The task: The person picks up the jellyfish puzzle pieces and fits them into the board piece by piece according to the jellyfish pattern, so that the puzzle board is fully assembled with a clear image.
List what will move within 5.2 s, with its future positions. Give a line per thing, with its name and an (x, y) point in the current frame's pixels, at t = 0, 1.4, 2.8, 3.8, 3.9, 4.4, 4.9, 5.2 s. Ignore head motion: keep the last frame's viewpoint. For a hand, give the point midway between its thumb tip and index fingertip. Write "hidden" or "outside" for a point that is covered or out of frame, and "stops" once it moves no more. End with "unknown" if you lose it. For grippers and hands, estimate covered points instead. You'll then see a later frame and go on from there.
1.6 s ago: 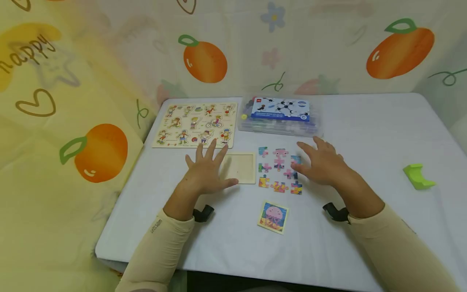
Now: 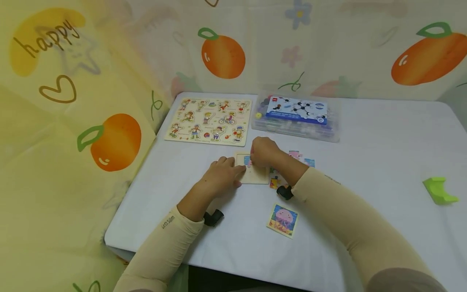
pink jellyfish face puzzle piece: (294, 154) (293, 154) (252, 161) (257, 160) stops
blue corner puzzle piece: (309, 162) (309, 162) (309, 162) (310, 161) (309, 159) (268, 159) stops
left hand: (239, 177) (238, 170) (244, 171) (250, 173) stops
right hand: (249, 157) (287, 151) (253, 157) (304, 162) (303, 160) (262, 157) stops

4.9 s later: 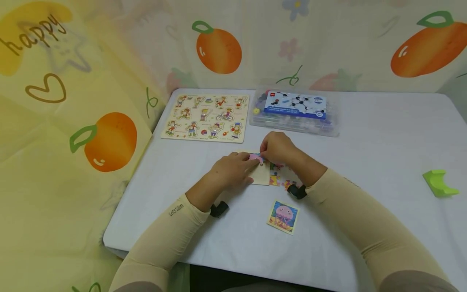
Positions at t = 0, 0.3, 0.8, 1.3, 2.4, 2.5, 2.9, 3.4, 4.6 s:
green and pink edge puzzle piece: (274, 167) (274, 167) (274, 167) (278, 165) (245, 167) (245, 167) (246, 167) (246, 167) hidden
pink tentacle center puzzle piece: hidden hidden hidden hidden hidden hidden hidden (291, 162) (252, 165)
left hand: (252, 170) (252, 171) (252, 171) (247, 167) (239, 161) (239, 161) (239, 162) (247, 162) (248, 163)
right hand: (257, 156) (259, 155) (273, 160) (275, 164) (245, 161) (246, 161) (251, 157) (286, 162) (251, 161)

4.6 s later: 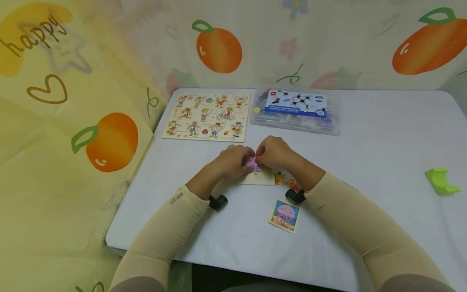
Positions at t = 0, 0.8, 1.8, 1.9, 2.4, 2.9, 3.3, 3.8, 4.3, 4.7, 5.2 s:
pink and dark blue edge puzzle piece: (305, 172) (305, 172) (305, 172) (305, 172) (296, 167) (266, 166) (267, 167) stops
yellow and orange corner puzzle piece: (280, 179) (280, 179) (280, 179) (280, 179) (280, 179) (280, 179) (280, 179) (280, 179) (283, 176) (256, 176) (244, 176)
left hand: (249, 162) (249, 163) (257, 163) (260, 164) (257, 164) (256, 162) (258, 162) (257, 162) (250, 170) (240, 173) (240, 172)
right hand: (252, 160) (253, 158) (291, 163) (298, 168) (294, 165) (264, 163) (267, 161) (271, 171) (278, 176) (254, 177) (242, 176)

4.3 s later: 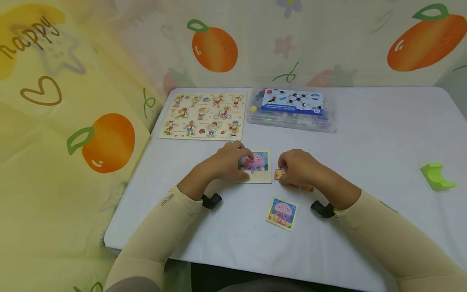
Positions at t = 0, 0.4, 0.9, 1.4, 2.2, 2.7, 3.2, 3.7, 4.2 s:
yellow and orange corner puzzle piece: (279, 174) (253, 175) (241, 175) (242, 174) (247, 174) (247, 174) hidden hidden hidden
orange and pink edge puzzle piece: hidden hidden hidden hidden (292, 184) (261, 173) (255, 173) (259, 175) hidden
left hand: (247, 169) (237, 172) (237, 171) (236, 170) (243, 171) (245, 172) (247, 171) (248, 172) (261, 172)
right hand: (275, 175) (251, 175) (239, 175) (243, 180) (287, 185) (259, 176) (252, 172) (266, 169) (302, 186)

